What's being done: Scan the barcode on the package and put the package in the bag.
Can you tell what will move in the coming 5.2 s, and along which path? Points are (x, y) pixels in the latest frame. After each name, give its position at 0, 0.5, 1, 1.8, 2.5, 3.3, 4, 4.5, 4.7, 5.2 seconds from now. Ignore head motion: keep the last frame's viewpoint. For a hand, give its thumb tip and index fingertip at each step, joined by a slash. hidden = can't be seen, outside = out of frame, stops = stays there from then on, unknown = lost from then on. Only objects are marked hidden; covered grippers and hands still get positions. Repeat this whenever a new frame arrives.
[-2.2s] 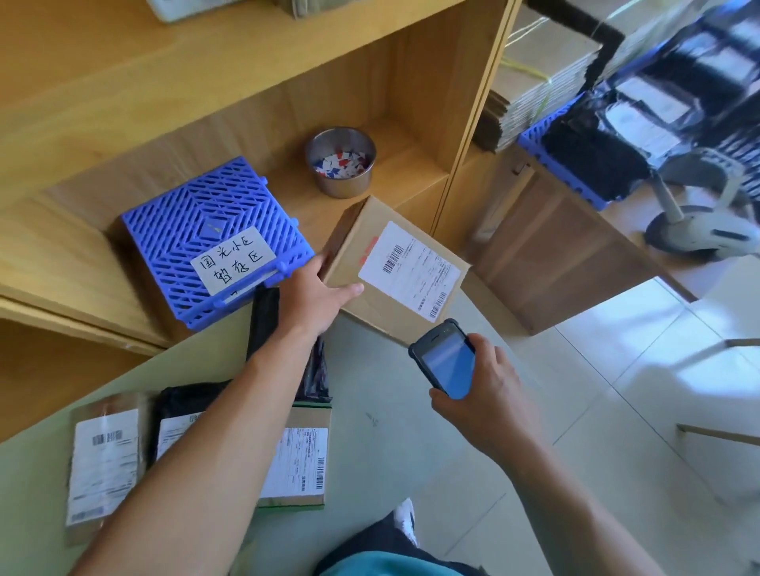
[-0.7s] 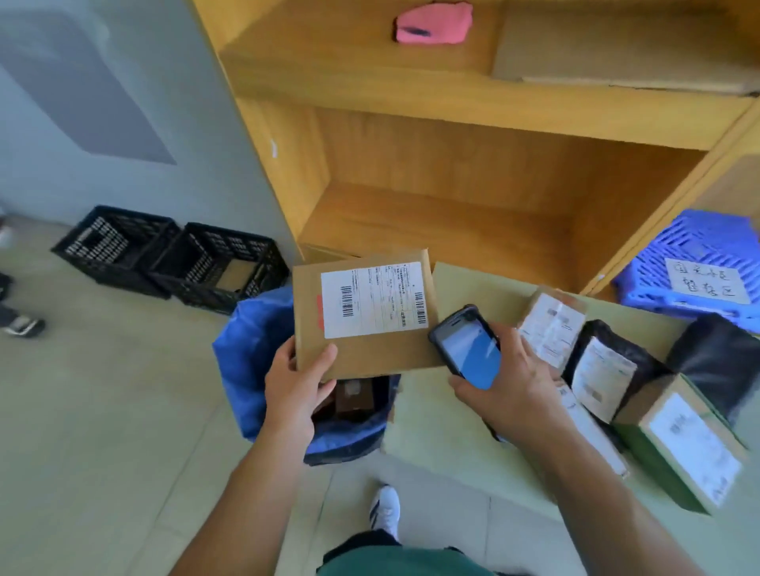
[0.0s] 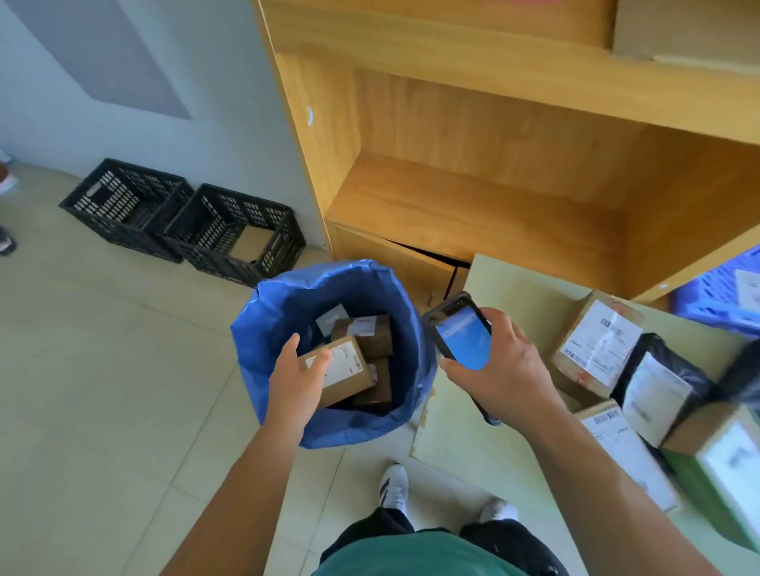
black handheld scanner phone: (462, 335) (645, 414) (751, 505) (595, 401) (428, 359) (532, 391) outside outside outside outside
small brown box with white label: (627, 457) (627, 457) (620, 466) (509, 373) (343, 311) (313, 316) stops
green and brown box: (718, 473) (718, 473) (718, 473) (718, 473) (718, 473) (718, 473) (718, 473) (701, 463) (694, 471) (637, 387)
left hand: (324, 347)/(293, 331) (534, 389)/(503, 355) (611, 441)/(585, 421) (520, 358)/(509, 329) (297, 324)/(268, 332) (413, 323)/(390, 298) (714, 474)/(737, 418) (725, 476)/(708, 430) (734, 474)/(724, 434) (668, 395)/(660, 352)
right hand: (446, 358)/(480, 310) (624, 432)/(671, 395) (726, 521)/outside (586, 428)/(612, 379) (418, 383)/(437, 337) (518, 415)/(552, 367) outside outside outside outside

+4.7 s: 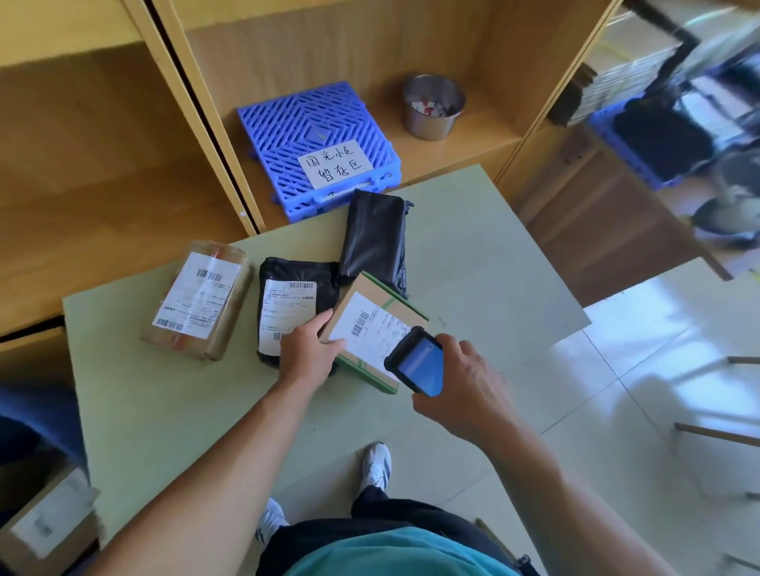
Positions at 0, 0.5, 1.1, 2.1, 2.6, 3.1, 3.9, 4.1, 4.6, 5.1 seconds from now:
black handheld scanner phone: (419, 362) (309, 358) outside outside outside (166, 358) (425, 258) (440, 255) (450, 258) (387, 236)
green and brown box: (373, 331) (295, 305) (72, 394) (36, 431) stops
large black plastic mailer: (375, 241) (375, 241) (375, 241) (375, 241) (375, 241) (375, 241) (375, 241) (377, 237) (376, 248) (286, 265)
left hand: (342, 341)/(329, 311) (219, 341)/(196, 304) outside outside outside (92, 385)/(45, 355) (388, 264)/(361, 224) (406, 255)/(371, 218) (399, 261)/(364, 221) (276, 258)/(307, 254)
right hand: (417, 396)/(435, 345) (306, 396)/(326, 337) outside outside outside (169, 393)/(177, 321) (424, 279)/(434, 246) (438, 274)/(450, 244) (446, 276)/(461, 245) (385, 258)/(397, 210)

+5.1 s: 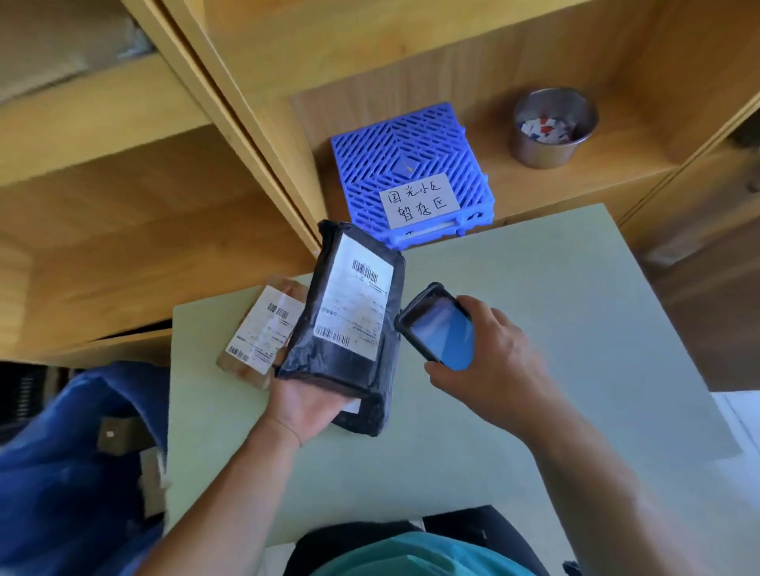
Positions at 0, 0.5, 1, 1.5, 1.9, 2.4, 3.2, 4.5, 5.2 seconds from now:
black handheld scanner phone: (438, 329) (293, 365) (74, 436) outside outside outside (275, 449) (296, 432) (147, 459)
large black plastic mailer: (348, 309) (239, 326) (177, 336) (126, 316) (95, 316) (140, 451) stops
small black plastic mailer: (368, 406) (368, 406) (368, 406) (368, 406) (368, 406) (368, 406) (368, 406) (283, 329) (199, 332)
left hand: (319, 329)/(356, 321) (140, 386)/(197, 356) outside/(16, 430) outside outside outside (229, 418)/(219, 370) (218, 378)/(220, 373) (59, 422)/(64, 410)
right hand: (429, 360)/(458, 295) (284, 411)/(307, 318) (47, 500)/(99, 386) outside outside outside (251, 488)/(304, 416) (286, 471)/(312, 413) (133, 498)/(169, 430)

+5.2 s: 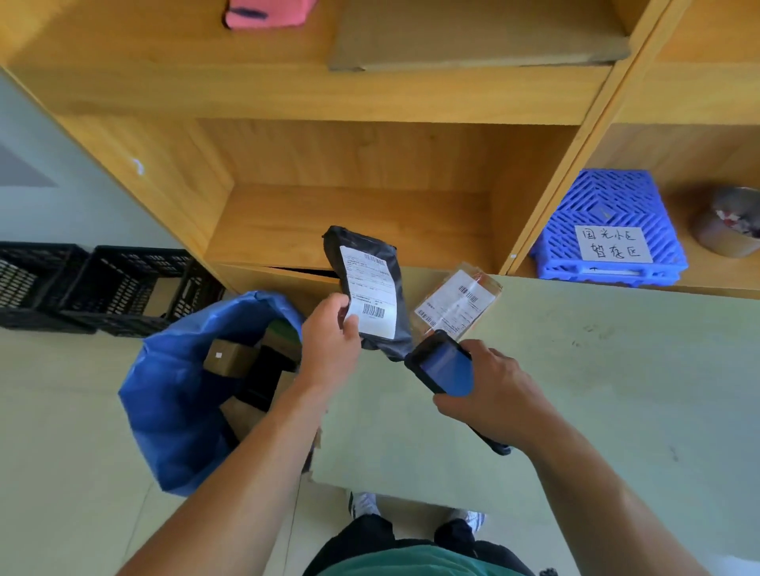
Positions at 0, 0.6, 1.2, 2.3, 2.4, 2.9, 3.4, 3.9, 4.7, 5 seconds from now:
black handheld scanner phone: (443, 367) (287, 362) (258, 343) (517, 347) (540, 356) (566, 363) (513, 338) (409, 341) (266, 356) (260, 350)
small black plastic mailer: (369, 292) (249, 317) (247, 359) stops
brown box wrapped in clear tape: (457, 303) (457, 303) (457, 303) (453, 312) (457, 308) (440, 315) (419, 274) (327, 294) (228, 338) (253, 365)
left hand: (346, 315)/(353, 307) (172, 353)/(175, 341) (129, 358)/(130, 333) (440, 325)/(426, 292) (460, 338)/(440, 300) (447, 351)/(436, 294) (382, 286)/(437, 229) (242, 313)/(313, 238) (90, 393)/(132, 321) (92, 378)/(120, 313)
right hand: (436, 393)/(457, 351) (267, 394)/(295, 339) (235, 371)/(268, 313) (504, 365)/(535, 334) (526, 371)/(558, 341) (558, 378)/(587, 347) (509, 366)/(530, 320) (406, 374)/(417, 317) (251, 386)/(270, 332) (244, 380)/(266, 325)

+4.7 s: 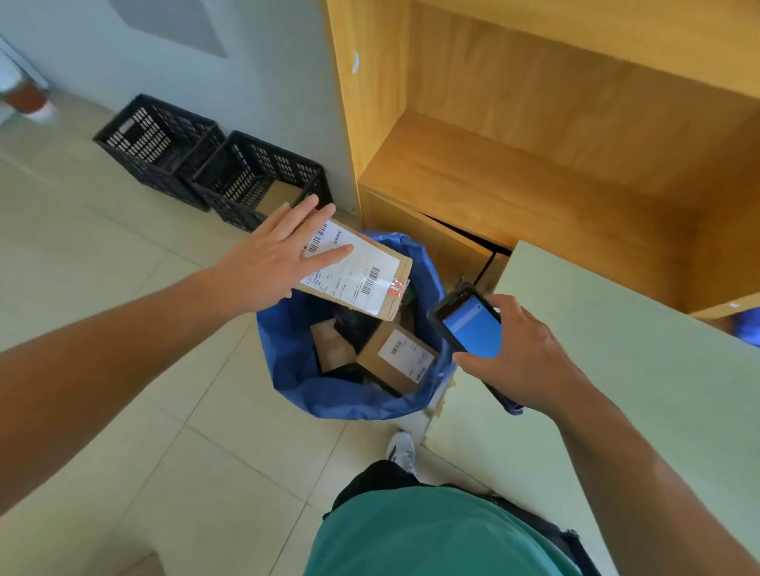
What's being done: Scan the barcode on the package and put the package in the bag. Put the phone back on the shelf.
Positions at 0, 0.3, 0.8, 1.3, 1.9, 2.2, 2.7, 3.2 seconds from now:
black handheld scanner phone: (470, 324) (468, 316) (498, 328) (712, 326) outside outside outside outside
brown box wrapped in clear tape: (353, 268) (362, 302) (362, 302) (362, 302) hidden hidden hidden hidden
left hand: (277, 290)/(340, 235) (280, 276)/(326, 222) (347, 280)/(381, 228) (565, 286)/(604, 221) outside outside outside outside
right hand: (457, 352)/(484, 301) (452, 345)/(483, 293) (484, 356)/(517, 304) (686, 356)/(753, 306) outside outside outside outside

